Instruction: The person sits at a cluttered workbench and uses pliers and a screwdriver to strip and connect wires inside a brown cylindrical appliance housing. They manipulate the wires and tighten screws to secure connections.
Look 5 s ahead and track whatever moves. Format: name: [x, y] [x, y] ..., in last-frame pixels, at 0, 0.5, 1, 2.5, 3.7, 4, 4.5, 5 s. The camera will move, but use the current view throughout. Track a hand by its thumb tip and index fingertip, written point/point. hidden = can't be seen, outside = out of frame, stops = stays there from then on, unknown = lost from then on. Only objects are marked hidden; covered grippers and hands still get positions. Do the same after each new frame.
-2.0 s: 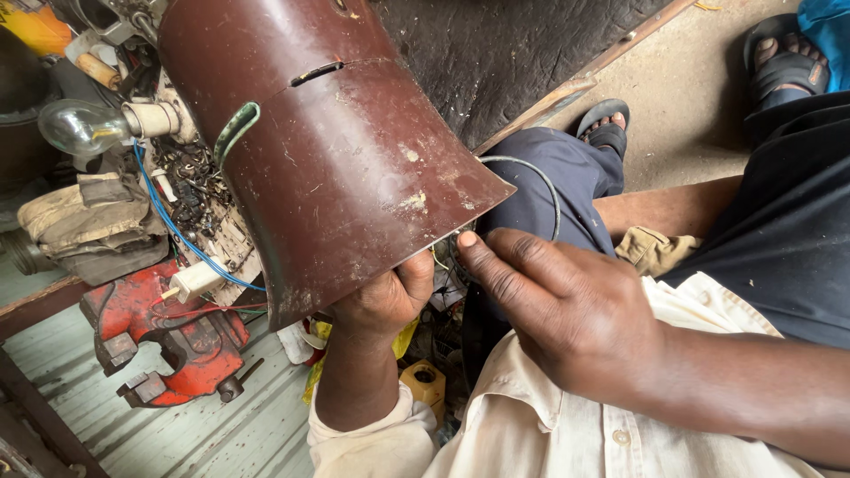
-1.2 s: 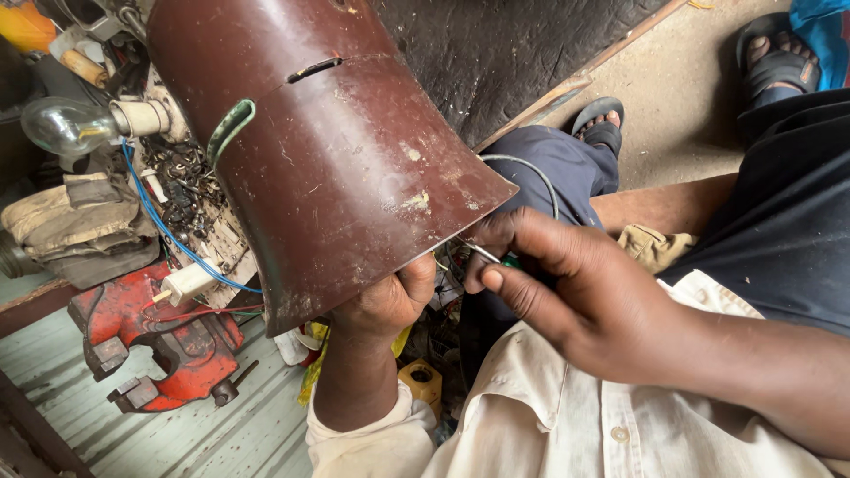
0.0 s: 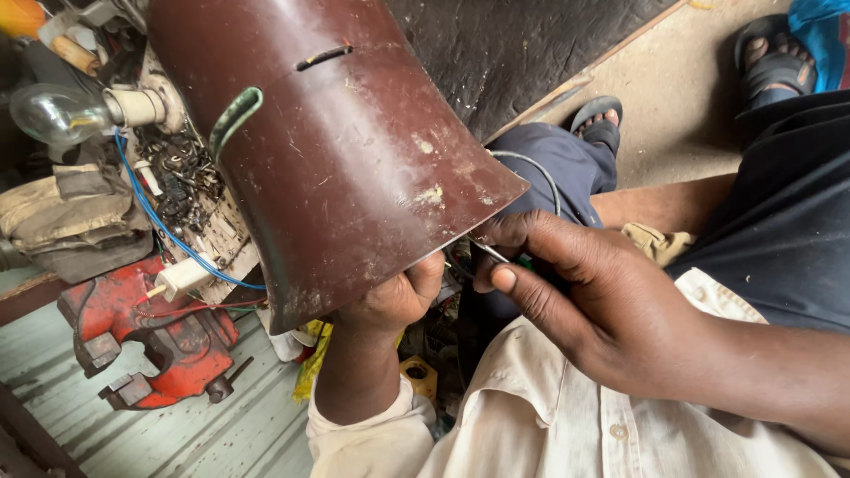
brown bell-shaped appliance housing: [325, 131] [314, 136] [311, 142] stops
small screwdriver with green handle and bare steel shaft: [521, 263] [527, 254] hidden hidden hidden hidden hidden [525, 246]
left hand: [418, 227]/[411, 192] [413, 239]/[403, 201] [371, 240]/[355, 213] [361, 252]/[356, 222] [371, 247]/[366, 214] [370, 245]/[362, 214] [369, 248]/[357, 216] [362, 254]/[341, 222]
right hand: [503, 284]/[476, 252] [511, 281]/[474, 239] [511, 281]/[483, 233] [502, 267]/[472, 233] [526, 283]/[479, 246] [513, 280]/[484, 240] [526, 280]/[467, 232] [522, 276]/[503, 224]

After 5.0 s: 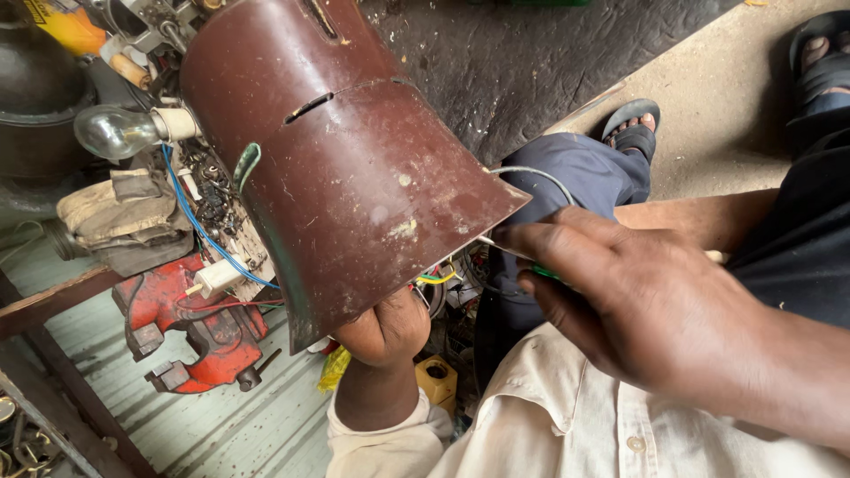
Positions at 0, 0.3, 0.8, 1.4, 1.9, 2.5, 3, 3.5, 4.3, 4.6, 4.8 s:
brown bell-shaped appliance housing: [337, 163] [339, 174] [342, 190] [344, 189] [340, 190] [342, 187] [349, 180] [354, 187] [370, 176] stops
left hand: [380, 267]/[361, 237] [372, 279]/[346, 249] [373, 292]/[346, 257] [374, 283]/[343, 250] [379, 287]/[353, 251] [407, 292]/[381, 253] [422, 284]/[406, 242] [441, 273]/[428, 242] [460, 262]/[439, 234] [449, 252]/[454, 228] [450, 254]/[459, 232]
right hand: [535, 299]/[519, 247] [536, 283]/[522, 252] [563, 311]/[501, 260] [512, 299]/[495, 258] [540, 306]/[497, 261] [526, 290]/[501, 260] [518, 287]/[504, 256] [515, 285]/[503, 263] [517, 276]/[507, 254] [515, 279]/[504, 259] [517, 281]/[508, 261]

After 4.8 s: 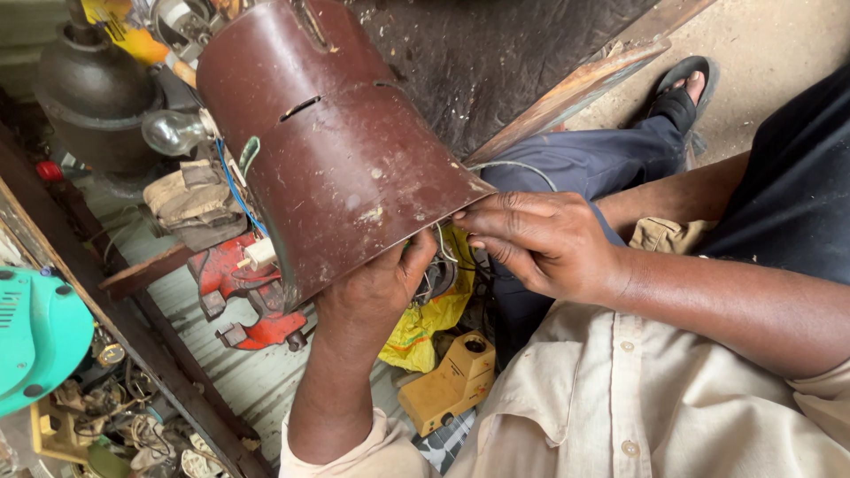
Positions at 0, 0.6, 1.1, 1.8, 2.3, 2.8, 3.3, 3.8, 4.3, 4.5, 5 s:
left hand: [419, 219]/[415, 194] [420, 214]/[415, 189] [429, 213]/[392, 183] [411, 229]/[401, 198] [376, 228]/[370, 207] [377, 232]/[374, 218] [372, 232]/[372, 210] [390, 227]/[384, 202] [392, 229]/[385, 201] [395, 226]/[386, 193] [384, 222]/[377, 198]
right hand: [480, 242]/[466, 221] [486, 247]/[466, 219] [496, 257]/[465, 213] [512, 258]/[463, 216] [504, 251]/[465, 207] [496, 256]/[474, 217] [493, 252]/[478, 216] [494, 255]/[469, 225] [506, 264]/[463, 232] [494, 253]/[453, 226] [499, 247]/[469, 210]

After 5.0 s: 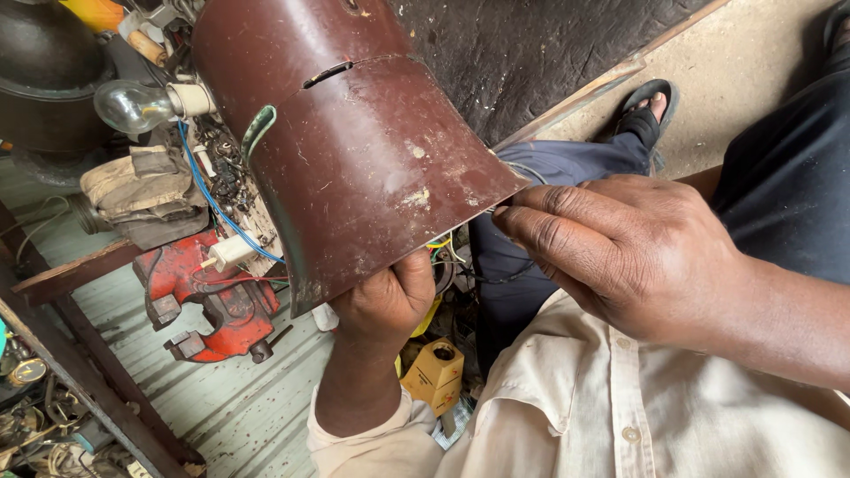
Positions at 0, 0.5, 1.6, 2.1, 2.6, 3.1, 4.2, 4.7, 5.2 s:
brown bell-shaped appliance housing: [343, 130] [340, 133] [341, 136] [331, 146] [329, 145] [329, 147] [327, 139] [340, 140] [309, 147]
small screwdriver with green handle and bare steel shaft: hidden [596, 247] hidden hidden hidden [543, 230] hidden [526, 245] [514, 244]
left hand: [404, 226]/[399, 200] [408, 226]/[393, 197] [413, 228]/[390, 198] [405, 234]/[388, 202] [402, 236]/[390, 201] [402, 242]/[382, 207] [419, 219]/[418, 183] [442, 227]/[408, 180] [421, 218]/[388, 171]
right hand: [535, 255]/[510, 216] [535, 244]/[522, 212] [529, 249]/[514, 218] [526, 248]/[510, 230] [526, 246]/[503, 236] [532, 259]/[505, 223] [544, 271]/[494, 213] [522, 275]/[493, 217] [500, 264]/[469, 225]

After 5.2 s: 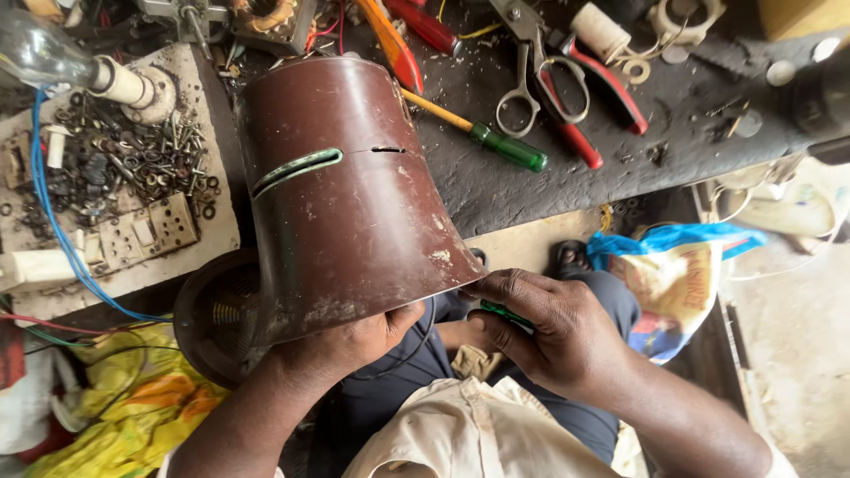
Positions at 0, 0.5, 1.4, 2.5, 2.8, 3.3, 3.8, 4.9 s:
brown bell-shaped appliance housing: [348, 202] [352, 188] [346, 198] [347, 221] [347, 239] [360, 208] [334, 203] [341, 207]
small screwdriver with green handle and bare steel shaft: [497, 311] [506, 299] [603, 324] [516, 343] [502, 347] [563, 306] [478, 307] [502, 294]
left hand: [421, 282]/[412, 239] [424, 274]/[423, 229] [420, 290]/[420, 234] [425, 289]/[414, 238] [427, 282]/[415, 233] [440, 301]/[431, 252] [401, 292]/[383, 246] [401, 273]/[393, 243]
right hand: [479, 326]/[469, 291] [485, 313]/[486, 280] [595, 343]/[630, 310] [524, 373]/[577, 314] [507, 362]/[563, 325] [554, 341]/[559, 290] [493, 319]/[539, 259] [514, 321]/[580, 241]

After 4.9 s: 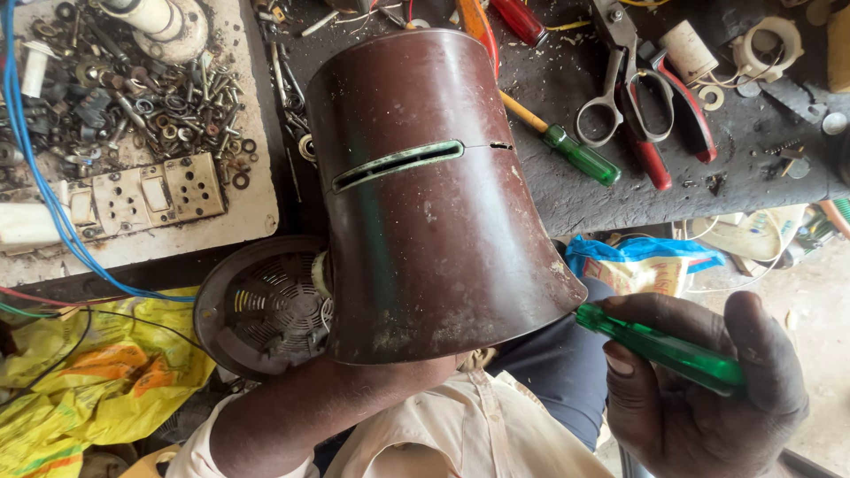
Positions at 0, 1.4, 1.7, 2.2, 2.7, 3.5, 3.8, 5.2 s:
brown bell-shaped appliance housing: [432, 199] [427, 188] [428, 187] [430, 186] [422, 189] [427, 183] [432, 182] [426, 190]
small screwdriver with green handle and bare steel shaft: [624, 332] [628, 336] [632, 327] [630, 329] [609, 344] [580, 337] [543, 336] [554, 365]
left hand: [494, 285]/[487, 250] [492, 279]/[489, 252] [490, 277]/[488, 253] [486, 277]/[486, 256] [485, 275]/[487, 257] [484, 274]/[489, 261] [489, 296]/[496, 283] [476, 304]/[485, 282]
right hand: [617, 356]/[765, 310] [644, 362]/[753, 309] [635, 350]/[760, 314] [634, 349]/[697, 303] [637, 355]/[681, 300] [595, 355]/[600, 320] [538, 349]/[569, 350] [554, 403]/[554, 351]

